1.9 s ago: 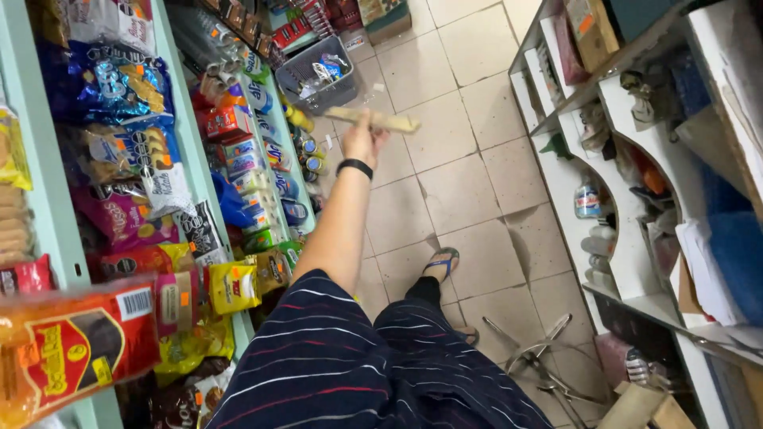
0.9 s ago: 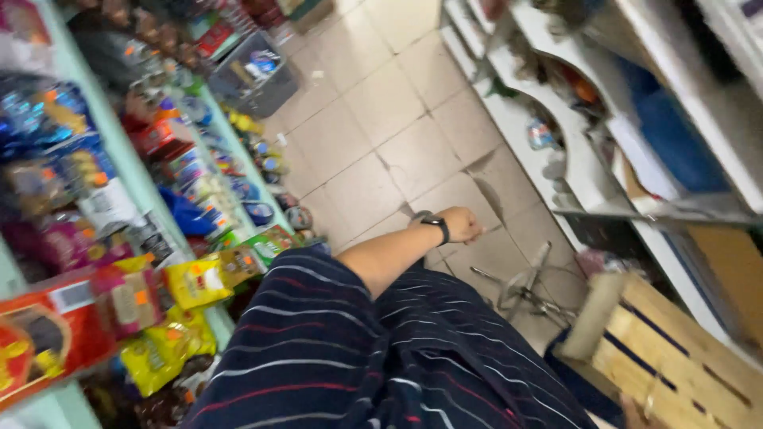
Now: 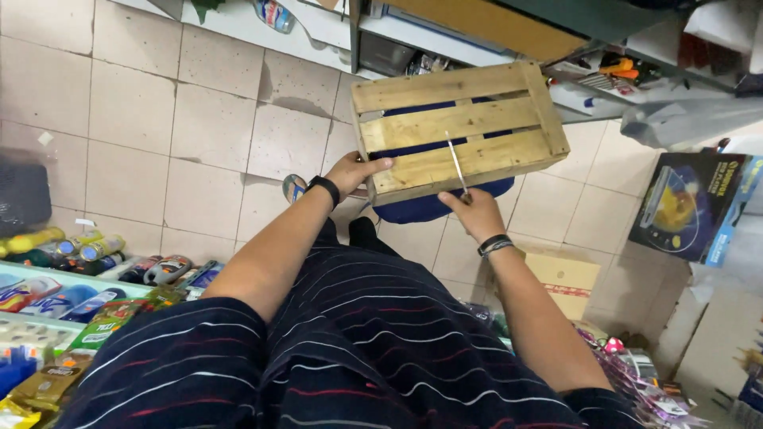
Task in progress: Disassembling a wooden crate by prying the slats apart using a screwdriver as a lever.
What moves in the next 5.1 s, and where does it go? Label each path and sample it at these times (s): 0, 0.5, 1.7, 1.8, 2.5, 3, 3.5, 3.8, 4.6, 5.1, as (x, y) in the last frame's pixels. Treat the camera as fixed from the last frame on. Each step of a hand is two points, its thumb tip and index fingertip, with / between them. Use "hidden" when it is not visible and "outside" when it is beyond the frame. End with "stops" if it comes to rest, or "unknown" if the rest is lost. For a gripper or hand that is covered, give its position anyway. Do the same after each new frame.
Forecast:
slatted wooden crate: (459, 131) (451, 136) (432, 152) (427, 153) (433, 144) (439, 142) (449, 137) (455, 126) (445, 144) (466, 161)
red-handled screwdriver: (459, 174) (613, 167) (544, 207) (543, 201) (527, 212) (522, 205) (530, 199) (532, 194) (512, 230) (544, 238)
left hand: (397, 158)/(372, 158) (386, 184)/(369, 167) (290, 126)/(298, 133) (280, 137)/(287, 118) (378, 160)/(410, 148) (400, 201)/(429, 171) (406, 196)/(435, 162) (406, 182)/(439, 149) (402, 190)/(436, 167) (446, 224)/(467, 193)
right hand: (447, 193)/(459, 207) (587, 170)/(581, 184) (506, 220)/(524, 217) (505, 218)/(524, 215) (501, 223)/(516, 227) (497, 225)/(517, 225) (508, 222)/(524, 215) (509, 214)/(526, 207) (493, 245)/(506, 242) (536, 257)/(537, 240)

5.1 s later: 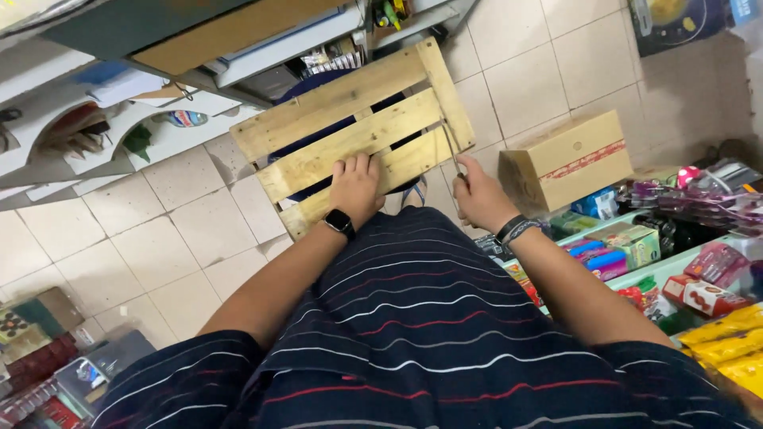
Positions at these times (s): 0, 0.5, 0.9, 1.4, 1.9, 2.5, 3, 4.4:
slatted wooden crate: (354, 137) (356, 128) (347, 121) stops
red-handled screwdriver: (455, 157) (428, 130) (408, 104) (409, 92) (405, 88) (396, 71) (400, 74) (388, 66)
left hand: (380, 199)/(375, 162) (391, 198)/(388, 129) (392, 188)/(380, 119) (392, 179)/(375, 114) (394, 182)/(377, 116) (393, 177)/(372, 113) stops
right hand: (457, 180)/(455, 162) (423, 154)/(431, 133) (403, 130)/(415, 104) (409, 125)/(417, 95) (403, 118)/(414, 92) (397, 84)/(399, 68) (399, 116)/(405, 76) (391, 85)/(391, 68)

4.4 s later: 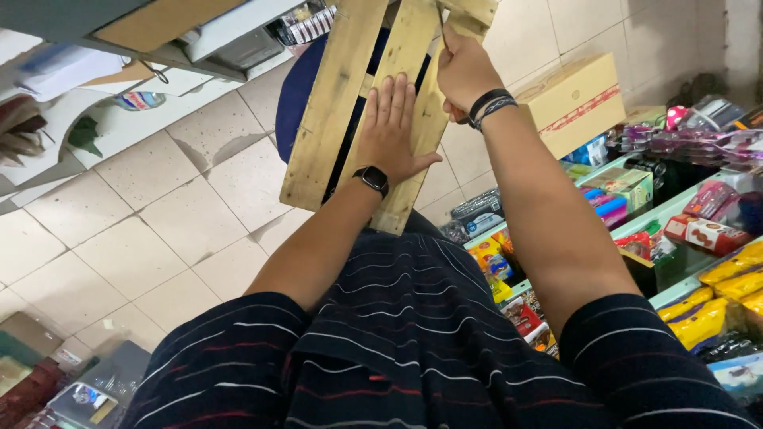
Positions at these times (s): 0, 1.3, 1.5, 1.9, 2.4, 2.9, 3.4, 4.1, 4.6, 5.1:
slatted wooden crate: (379, 95) (386, 96) (388, 98) (386, 95) (386, 98) (390, 100) (378, 111) (390, 117) (386, 108) (393, 105)
red-handled screwdriver: (444, 30) (512, 55) (501, 58) (505, 51) (521, 56) (527, 56) (539, 91) (523, 89) (518, 95) (496, 84)
left hand: (443, 157)/(413, 86) (444, 161)/(414, 87) (443, 164)/(415, 92) (441, 167)/(416, 91) (435, 171)/(414, 94) (434, 173)/(418, 98) (388, 190)/(413, 130) (436, 101)/(399, 58) (429, 108)/(395, 63) (435, 95)/(394, 55)
right hand: (451, 55)/(442, 32) (524, 76)/(511, 51) (502, 92)/(506, 60) (508, 83)/(508, 49) (538, 77)/(521, 51) (531, 86)/(525, 56) (564, 113)/(549, 93) (549, 109)/(531, 94) (540, 113)/(524, 95) (517, 106)/(507, 84)

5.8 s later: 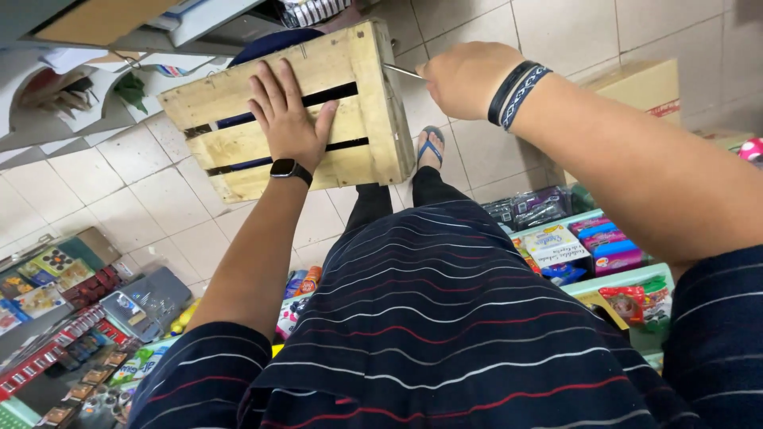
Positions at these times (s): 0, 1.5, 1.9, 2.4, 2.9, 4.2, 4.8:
slatted wooden crate: (292, 113) (274, 118) stops
red-handled screwdriver: (408, 73) (348, 86) (335, 98) (347, 77) (334, 82) (307, 57) (315, 65)
left hand: (336, 98)/(282, 62) (319, 108)/(275, 36) (332, 108)/(282, 35) (329, 107)/(276, 36) (330, 108)/(280, 37) (328, 97)/(281, 39) (323, 99)/(278, 40)
right hand: (433, 81)/(430, 77) (341, 118)/(355, 82) (328, 127)/(341, 93) (340, 108)/(357, 76) (328, 109)/(342, 75) (303, 76)/(316, 62) (305, 88)/(327, 62)

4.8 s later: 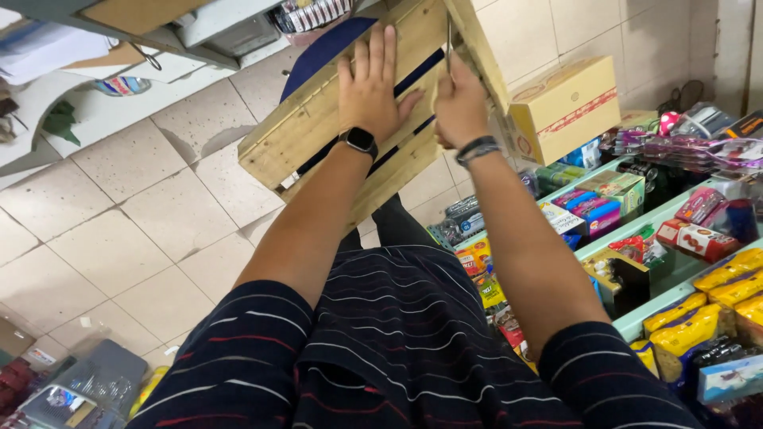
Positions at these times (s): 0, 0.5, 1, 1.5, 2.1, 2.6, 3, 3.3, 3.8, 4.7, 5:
slatted wooden crate: (372, 113) (374, 107) (386, 108) (383, 121) (347, 118) (359, 107) (382, 93) (429, 81) (428, 98) (409, 110) (369, 131)
red-handled screwdriver: (449, 50) (512, 42) (494, 39) (498, 43) (476, 47) (469, 59) (514, 47) (511, 54) (531, 25) (501, 39) (495, 72)
left hand: (424, 90)/(389, 29) (430, 89)/(393, 29) (424, 86)/(398, 33) (403, 98)/(402, 34) (365, 83)/(372, 20) (461, 86)/(424, 65) (461, 107)/(431, 84) (466, 109)/(432, 90) (427, 96)/(405, 71) (448, 105)/(425, 105) (452, 124)/(432, 111)
right hand: (445, 73)/(452, 48) (512, 59)/(505, 77) (475, 78)/(495, 65) (485, 80)/(501, 80) (444, 102)/(479, 96) (470, 92)/(474, 103) (538, 62)/(531, 66) (538, 60)/(543, 68) (554, 38)/(554, 40) (535, 43)/(542, 47) (556, 84)/(506, 61)

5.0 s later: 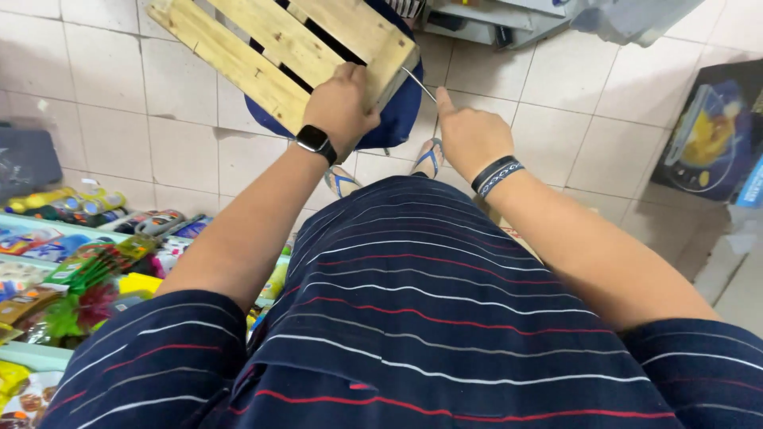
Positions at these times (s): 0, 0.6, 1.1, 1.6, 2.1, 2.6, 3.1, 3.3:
red-handled screwdriver: (423, 88) (427, 89) (430, 90) (429, 97) (439, 87) (432, 91) (438, 88) (439, 82)
left hand: (369, 106)/(361, 85) (370, 98)/(356, 85) (368, 106)/(354, 96) (373, 114)/(355, 105) (373, 113)/(356, 83) (372, 116)/(357, 85) (367, 106)/(351, 99) (366, 106)/(350, 98)
right hand: (463, 131)/(441, 89) (453, 88)/(457, 103) (449, 114)/(448, 104) (442, 118)/(446, 116) (458, 109)/(466, 116) (448, 114)/(451, 118) (458, 114)/(464, 127) (459, 109)/(465, 120)

